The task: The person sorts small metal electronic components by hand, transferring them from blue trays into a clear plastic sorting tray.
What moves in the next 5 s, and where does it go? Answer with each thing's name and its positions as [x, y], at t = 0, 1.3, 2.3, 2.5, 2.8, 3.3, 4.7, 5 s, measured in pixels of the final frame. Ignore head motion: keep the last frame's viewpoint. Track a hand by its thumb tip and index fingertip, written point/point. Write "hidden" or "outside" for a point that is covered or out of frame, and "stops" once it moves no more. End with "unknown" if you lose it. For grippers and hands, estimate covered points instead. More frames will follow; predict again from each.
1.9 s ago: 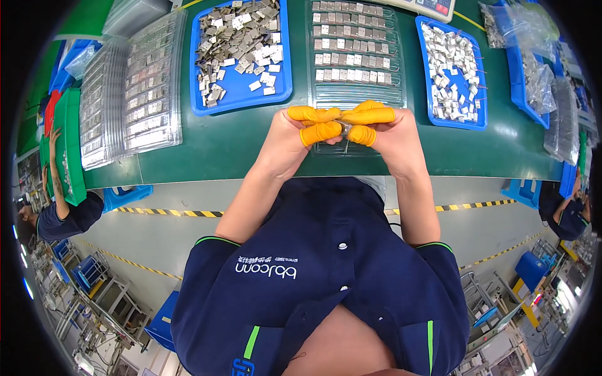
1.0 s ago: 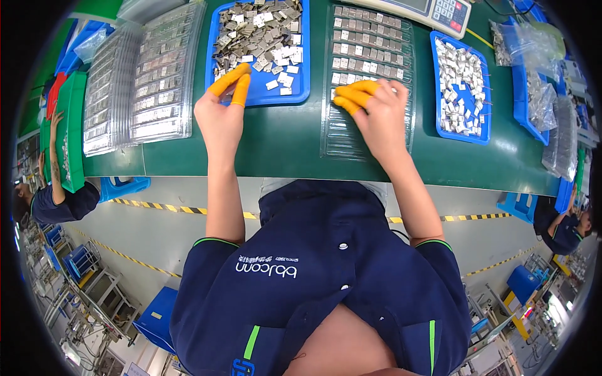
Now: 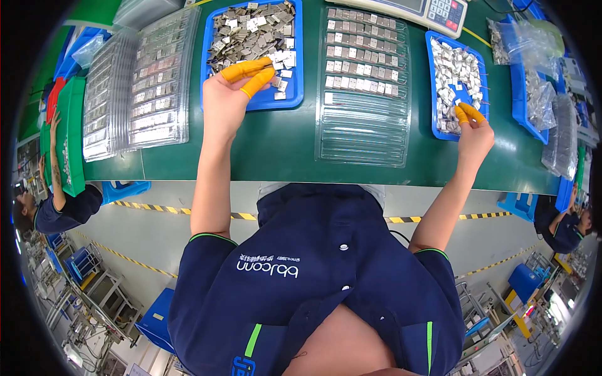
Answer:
small silver metal shell: [272, 64] [353, 95] [334, 120] [337, 103] [338, 101] stops
small white connector insert: [457, 103] [360, 95] hidden hidden hidden hidden hidden hidden
left hand: [265, 74]/[264, 65] [338, 103]/[337, 87] [325, 125]/[324, 110] [316, 144]/[315, 132] [327, 157]/[323, 140] [273, 85]/[266, 73] [314, 91]/[312, 74] [323, 97]/[321, 80]
right hand: [460, 115]/[466, 105] [371, 106]/[370, 93] [348, 122]/[348, 111] [350, 109]/[351, 101] [348, 109]/[345, 103] [451, 114]/[455, 101] [350, 95]/[350, 78] [353, 99]/[351, 82]

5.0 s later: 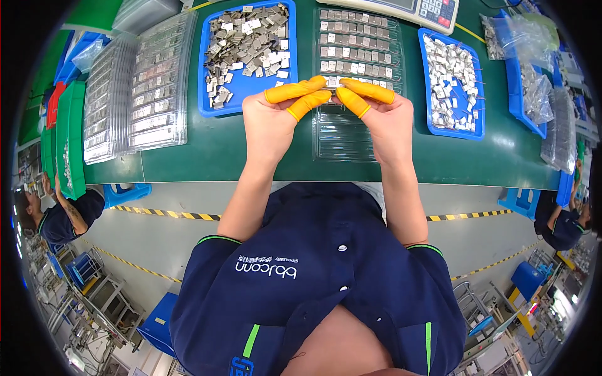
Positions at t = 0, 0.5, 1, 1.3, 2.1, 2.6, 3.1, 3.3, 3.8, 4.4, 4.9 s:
small silver metal shell: [331, 87] [336, 91] [346, 116] [348, 101] [340, 97] stops
small silver metal shell: hidden hidden hidden hidden hidden hidden hidden [286, 72] [368, 94] [366, 95] [367, 103]
small white connector insert: hidden hidden hidden hidden hidden hidden [472, 98] [469, 97] [387, 90] [373, 106] [374, 109]
left hand: [317, 96]/[315, 79] [322, 96]/[319, 81] [333, 117]/[337, 104] [326, 105]/[327, 92] [273, 94]/[266, 82] [281, 89]/[272, 78] [280, 93]/[276, 80] [278, 82]/[275, 65] [363, 111]/[365, 89] [359, 98]/[360, 84] [360, 107]/[361, 92]

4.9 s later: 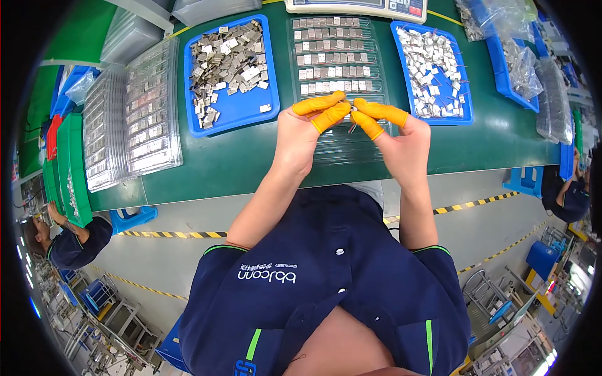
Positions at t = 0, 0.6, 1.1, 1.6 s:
small silver metal shell: [348, 103] [339, 104] [335, 104] [332, 103]
left hand: [340, 109]/[340, 94] [329, 114]/[334, 101] [233, 109]/[230, 96] [262, 106]/[260, 96]
right hand: [363, 119]/[365, 101] [347, 119]/[350, 109] [341, 110]/[338, 104] [435, 110]/[440, 99]

